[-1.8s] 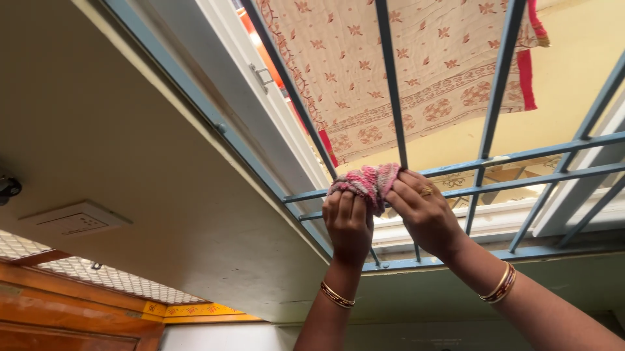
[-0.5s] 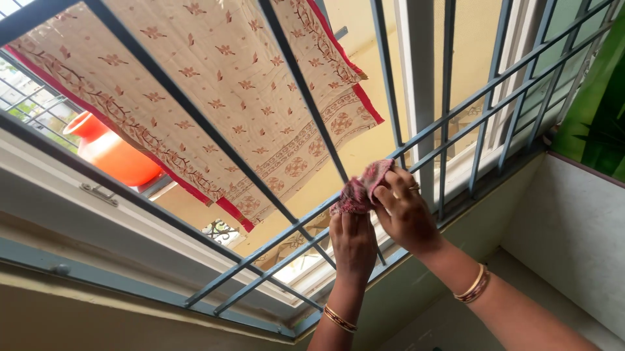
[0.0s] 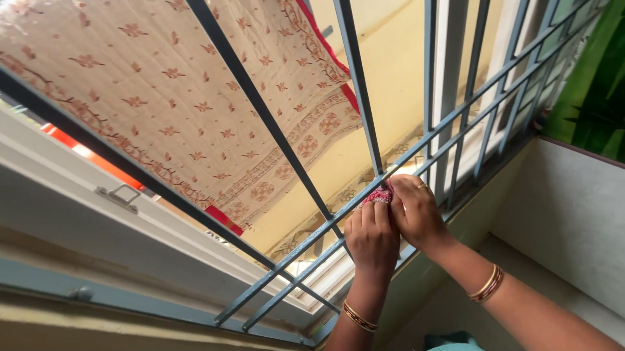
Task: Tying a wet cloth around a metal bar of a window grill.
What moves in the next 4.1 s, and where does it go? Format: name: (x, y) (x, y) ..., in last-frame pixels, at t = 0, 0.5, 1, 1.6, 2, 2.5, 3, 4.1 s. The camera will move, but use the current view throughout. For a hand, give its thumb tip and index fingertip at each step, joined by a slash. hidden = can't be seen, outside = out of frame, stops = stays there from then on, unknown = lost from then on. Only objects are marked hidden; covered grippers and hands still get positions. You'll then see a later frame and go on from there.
pink knitted cloth: (379, 197) (387, 186) (394, 214) (382, 236) (381, 235) (388, 258) stops
left hand: (389, 209)/(383, 209) (393, 204)/(394, 195) (384, 238)/(382, 225) (384, 241)/(376, 225) (388, 231)/(368, 210) (391, 261)/(379, 248) (385, 267)/(385, 263) (387, 277)/(377, 256)
right hand: (395, 193)/(390, 180) (409, 184)/(400, 173) (419, 205)/(417, 197) (394, 231)/(390, 223) (396, 233)/(385, 223) (391, 257)/(382, 243) (397, 258)/(388, 249) (391, 267)/(392, 248)

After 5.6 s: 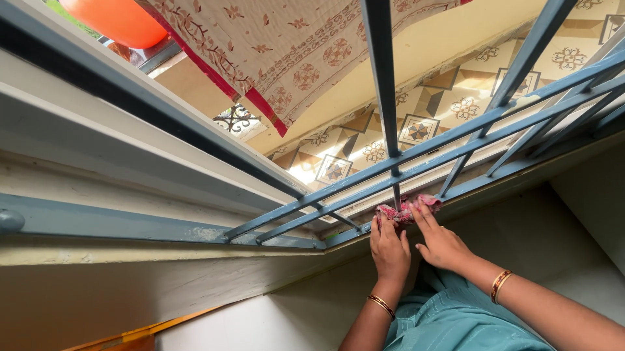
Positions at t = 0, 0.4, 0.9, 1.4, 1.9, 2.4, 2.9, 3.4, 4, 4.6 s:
pink knitted cloth: (406, 210) (397, 215) (409, 216) (427, 201) (436, 200) (428, 201) (443, 193) (472, 178) (470, 176) (476, 178)
left hand: (404, 232)/(386, 215) (398, 238)/(388, 224) (396, 233)/(394, 223) (417, 221)/(418, 207) (415, 219)/(418, 205) (418, 217)/(416, 212) (445, 219)/(448, 208) (476, 198)/(467, 183) (472, 206)/(473, 186) (479, 213)/(465, 185)
right hand: (419, 247)/(413, 202) (417, 243)/(403, 211) (458, 243)/(432, 216) (441, 228)/(435, 194) (457, 227)/(463, 190) (440, 212)/(433, 203) (458, 201)/(455, 188) (478, 188)/(481, 171) (496, 197)/(480, 171) (489, 190)/(490, 184)

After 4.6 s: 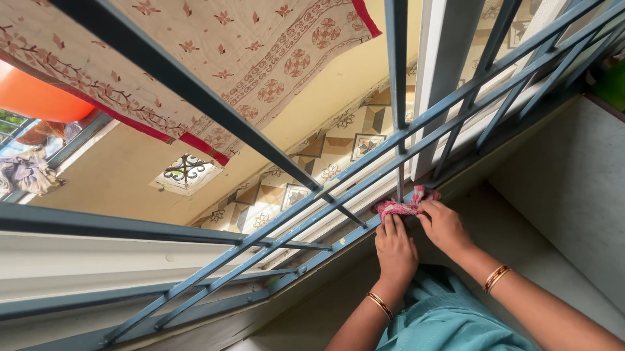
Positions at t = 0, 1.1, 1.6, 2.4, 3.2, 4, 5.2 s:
pink knitted cloth: (405, 206) (406, 189) (424, 196) (435, 162) (436, 166) (444, 168) (464, 142)
left hand: (411, 241)/(395, 215) (402, 203)/(395, 185) (418, 203)/(417, 191) (445, 164)/(433, 149) (439, 172)/(427, 165) (451, 175)/(440, 166) (482, 143)/(461, 133)
right hand: (420, 215)/(420, 208) (433, 196)/(431, 173) (431, 188)/(434, 187) (460, 176)/(446, 160) (463, 156)/(446, 145) (461, 146)/(445, 144) (517, 143)/(488, 135)

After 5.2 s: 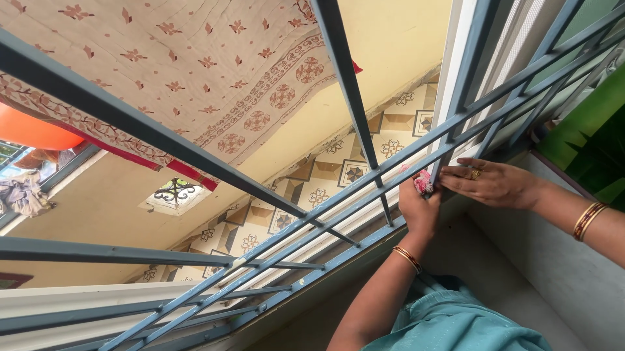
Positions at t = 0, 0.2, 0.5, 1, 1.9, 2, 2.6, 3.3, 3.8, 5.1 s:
pink knitted cloth: (422, 182) (421, 181) (424, 170) (439, 156) (448, 138) (443, 143) (415, 187) (402, 198) (404, 201) (400, 206)
left hand: (439, 185)/(419, 174) (438, 184)/(425, 174) (438, 179)/(431, 164) (421, 171)/(428, 153) (432, 143)/(439, 142) (433, 144)/(441, 146) (415, 200)/(410, 197) (416, 219)/(410, 198) (414, 226)/(407, 201) (423, 245)/(406, 216)
right hand: (470, 188)/(443, 179) (473, 178)/(437, 177) (463, 175)/(451, 158) (452, 146)/(445, 137) (446, 135)/(456, 120) (446, 137)/(442, 134) (428, 191)/(428, 189) (417, 210)/(422, 191) (415, 212)/(412, 198) (416, 211)/(405, 207)

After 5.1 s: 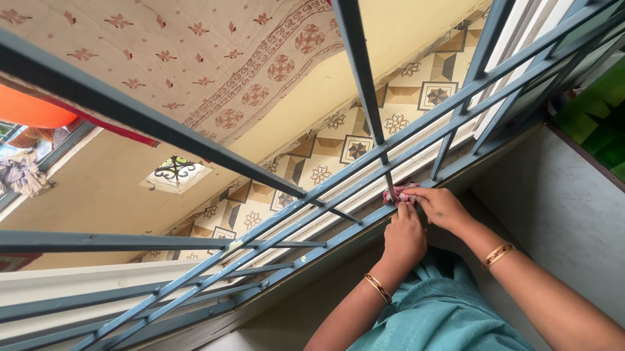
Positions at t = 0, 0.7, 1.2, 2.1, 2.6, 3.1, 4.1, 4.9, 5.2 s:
pink knitted cloth: (401, 194) (442, 177) (429, 185) (441, 174) (444, 171) (442, 164) (458, 168) (471, 160) (468, 153)
left hand: (424, 232)/(408, 203) (441, 216)/(448, 190) (444, 225)/(445, 198) (452, 211)/(432, 186) (433, 199)/(426, 173) (435, 200)/(423, 173) (440, 190)/(440, 173) (484, 193)/(477, 170) (477, 184)/(469, 169)
right hand: (418, 198)/(406, 194) (443, 171)/(445, 166) (437, 186)/(431, 180) (453, 175)/(453, 162) (433, 193)/(434, 175) (431, 185)/(431, 178) (464, 171)/(468, 164) (481, 179)/(476, 153) (466, 171)/(468, 164)

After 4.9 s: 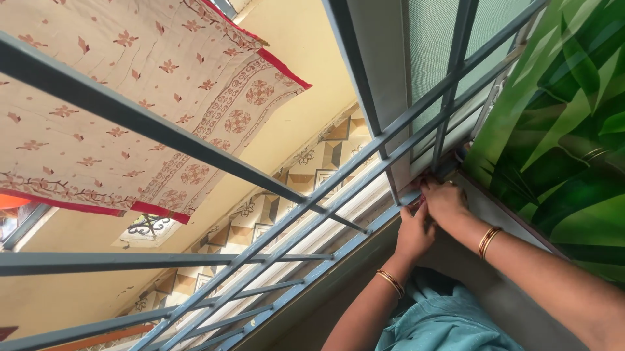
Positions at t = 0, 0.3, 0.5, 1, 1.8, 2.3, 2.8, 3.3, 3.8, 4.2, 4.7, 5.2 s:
pink knitted cloth: (421, 192) (417, 185) (415, 180) (430, 188) (403, 203) (402, 197) (392, 144) (422, 130) (432, 108) (401, 139) (353, 173) (346, 180)
left hand: (435, 226)/(426, 202) (429, 216)/(420, 201) (425, 213)/(419, 197) (427, 212)/(424, 193) (395, 217)/(395, 204) (405, 210)/(395, 198) (401, 159)/(394, 146) (431, 180)/(416, 147) (416, 161)/(414, 135) (385, 189)/(380, 160) (339, 227)/(327, 194) (337, 194)/(322, 169)
right hand: (434, 209)/(427, 183) (425, 197)/(426, 189) (419, 191)/(415, 180) (435, 188)/(441, 178) (421, 200)/(419, 195) (411, 193)/(409, 190) (409, 160)/(414, 149) (450, 132)/(469, 121) (424, 123)/(422, 113) (402, 162)/(399, 149) (356, 185)/(363, 170) (350, 181)/(348, 173)

